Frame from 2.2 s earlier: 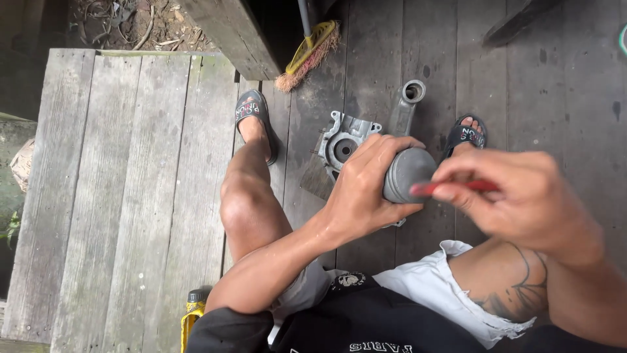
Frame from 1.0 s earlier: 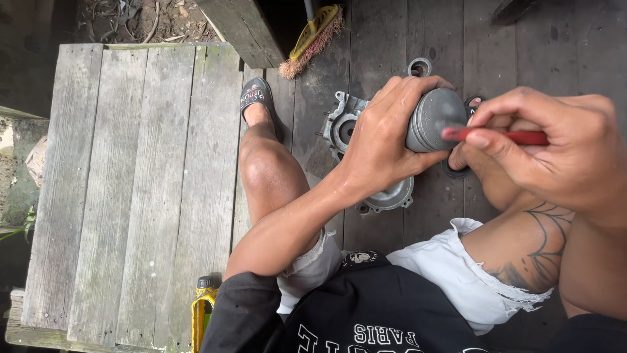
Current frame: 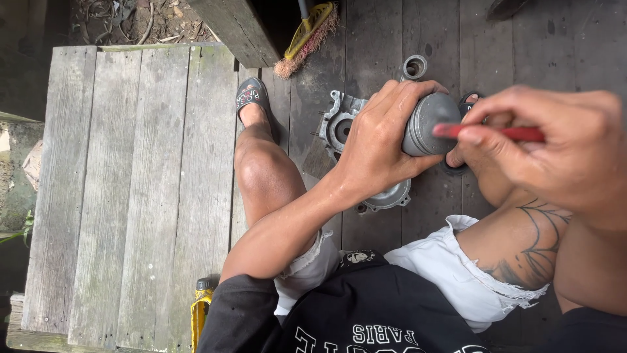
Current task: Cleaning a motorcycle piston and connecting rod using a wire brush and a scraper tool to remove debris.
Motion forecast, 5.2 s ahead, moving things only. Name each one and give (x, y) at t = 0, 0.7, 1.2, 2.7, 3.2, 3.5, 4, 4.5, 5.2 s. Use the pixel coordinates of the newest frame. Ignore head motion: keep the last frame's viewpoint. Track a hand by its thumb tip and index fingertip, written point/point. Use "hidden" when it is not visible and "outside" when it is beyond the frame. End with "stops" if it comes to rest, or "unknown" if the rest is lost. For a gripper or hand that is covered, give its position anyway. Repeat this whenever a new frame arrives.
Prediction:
grey metal piston: (429, 124) (427, 125) (428, 126) (430, 139) (429, 141) (427, 138) stops
small red-handled brush: (493, 132) (477, 139) (492, 136) (506, 114) (518, 95) (492, 129) (515, 111) (531, 94) (482, 137)
left hand: (440, 153)/(439, 91) (436, 153)/(446, 95) (435, 155)/(445, 94) (457, 168)/(446, 103) (452, 162)/(448, 106) (446, 168)/(446, 106) (438, 169)/(443, 101) (448, 156)/(442, 100) (448, 164)/(441, 105)
right hand: (461, 142)/(472, 124) (447, 146)/(458, 134) (461, 147)/(467, 133) (485, 140)/(494, 130) (474, 142)/(503, 131) (449, 176)/(465, 167) (462, 153)/(479, 148) (467, 132)/(495, 129) (429, 173)/(447, 173)

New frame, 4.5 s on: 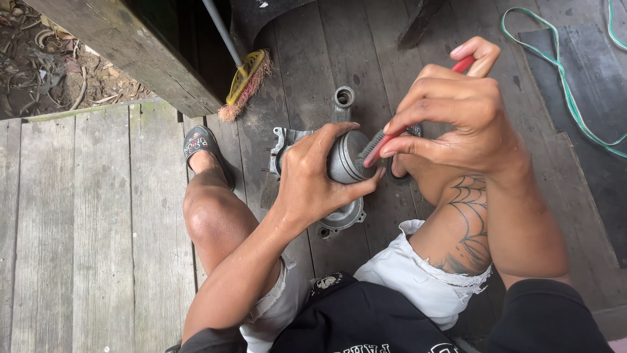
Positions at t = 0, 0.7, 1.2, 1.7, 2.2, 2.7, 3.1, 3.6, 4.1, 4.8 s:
small red-handled brush: (415, 113) (387, 152) (423, 83) (390, 137) (384, 147) (396, 121) (394, 132) (388, 144) (401, 122) (390, 136)
left hand: (372, 171)/(354, 126) (374, 179)/(353, 130) (370, 171)/(349, 125) (371, 177)/(348, 126) (372, 178)/(350, 126) (362, 165)/(342, 118) (366, 177)/(352, 129) (374, 179)/(349, 127) (365, 173)/(347, 127) (367, 169)/(341, 125)
right hand: (378, 150)/(396, 144) (353, 190)/(367, 187) (393, 113)/(407, 103) (360, 175)/(375, 167) (345, 183)/(363, 180) (363, 157)/(379, 150) (363, 170)/(382, 163) (362, 186)/(376, 175) (373, 160)/(389, 148) (357, 173)/(374, 167)

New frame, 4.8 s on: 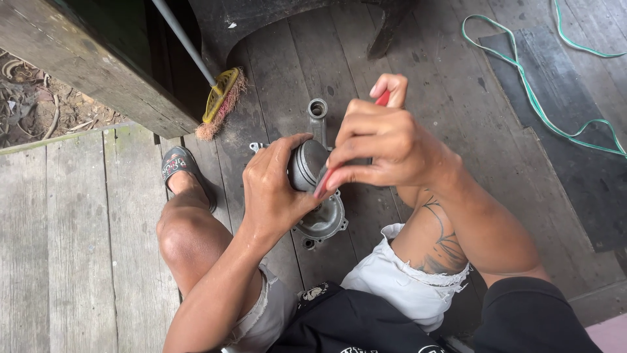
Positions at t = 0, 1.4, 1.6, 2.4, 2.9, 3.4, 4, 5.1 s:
grey metal piston: (309, 165) (316, 178) (315, 175) (316, 175) (315, 168) (316, 170) stops
small red-handled brush: (353, 145) (365, 117) (354, 163) (368, 125) (355, 155) (353, 165) (373, 142) (373, 166)
left hand: (338, 178)/(307, 138) (340, 181)/(317, 145) (344, 193)/(318, 144) (340, 183)/(317, 144) (345, 181)/(313, 139) (338, 184)/(315, 142) stops
right hand: (324, 184)/(340, 176) (349, 153)/(358, 138) (325, 213)/(338, 200) (343, 168)/(352, 152) (325, 197)/(334, 187) (322, 215)/(333, 202) (335, 184)/(348, 170) (324, 213)/(337, 209)

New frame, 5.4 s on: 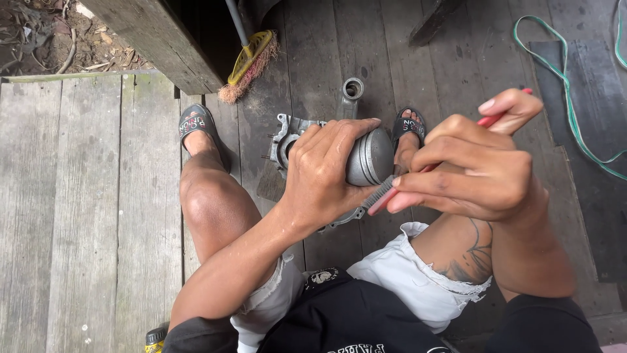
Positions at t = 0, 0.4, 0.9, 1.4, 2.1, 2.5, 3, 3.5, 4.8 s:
grey metal piston: (368, 157) (368, 155) (369, 156) (366, 154) (372, 152) (375, 158) (347, 134) (356, 149) (354, 154)
small red-handled brush: (447, 153) (472, 125) (456, 137) (456, 136) (459, 124) (457, 114) (438, 122) (447, 106) (435, 117)
left hand: (390, 179)/(375, 124) (390, 184)/(376, 121) (384, 179)/(376, 123) (384, 177)/(374, 119) (367, 154)/(361, 115) (367, 163)/(360, 122) (362, 156)/(336, 110) (337, 111)/(378, 117) (335, 127)/(376, 113)
right hand: (382, 196)/(396, 195) (406, 161)/(429, 153) (395, 174)/(419, 169) (399, 173)/(411, 167) (388, 155)/(413, 157) (395, 136)/(414, 133) (384, 151)/(398, 143) (405, 130)/(430, 117) (402, 143)/(422, 122)

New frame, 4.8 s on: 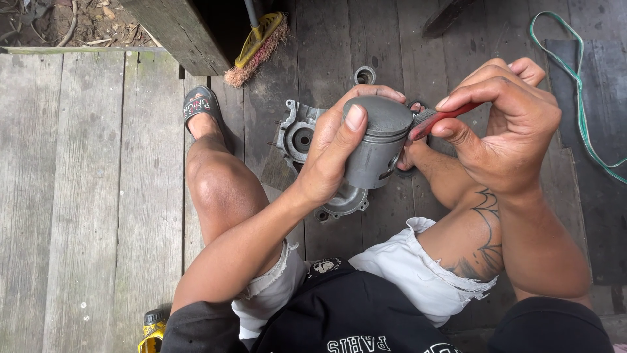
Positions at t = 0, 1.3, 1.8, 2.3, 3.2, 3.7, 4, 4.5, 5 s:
small red-handled brush: (460, 109) (455, 120) (466, 105) (459, 116) (455, 119) (460, 114) (453, 116) (487, 104) (443, 116)
left hand: (360, 112)/(401, 101) (368, 123)/(390, 93) (363, 124)/(391, 94) (367, 120)/(391, 93) (361, 110)/(395, 90) (351, 102)/(400, 96) (343, 91)/(398, 92) (350, 98)/(403, 97) (348, 102)/(398, 96)
right hand: (423, 135)/(445, 114) (416, 145)/(444, 126) (428, 132)/(454, 113) (421, 140)/(449, 119) (411, 142)/(444, 126) (419, 127)/(453, 115) (408, 131)/(443, 125) (453, 116)/(488, 102) (411, 138)/(438, 125)

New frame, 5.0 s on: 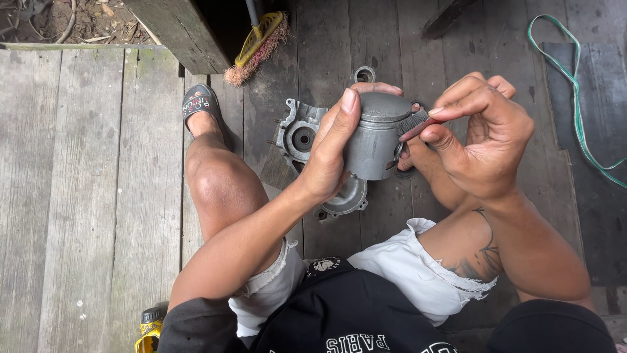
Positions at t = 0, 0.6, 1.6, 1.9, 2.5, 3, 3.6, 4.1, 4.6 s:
grey metal piston: (376, 135) (381, 124) (381, 117) (379, 114) (381, 120) (378, 120) (385, 125) (387, 123) (377, 119)
small red-handled brush: (443, 115) (457, 112) (451, 116) (459, 109) (476, 94) (472, 107) (478, 102) (475, 104) (454, 113)
left hand: (349, 99)/(398, 94) (387, 150)/(385, 82) (404, 142)/(359, 82) (402, 138)/(354, 77) (404, 148)/(360, 87) (399, 147)/(372, 72) (398, 156)/(391, 83) (406, 151)/(382, 80) (396, 139)/(361, 79)
right hand: (410, 137)/(437, 124) (421, 129)/(451, 119) (410, 136)/(439, 123) (419, 129)/(447, 116) (433, 105)/(462, 96) (435, 127)/(462, 112) (442, 124)/(467, 107) (433, 129)/(460, 109) (419, 131)/(441, 116)

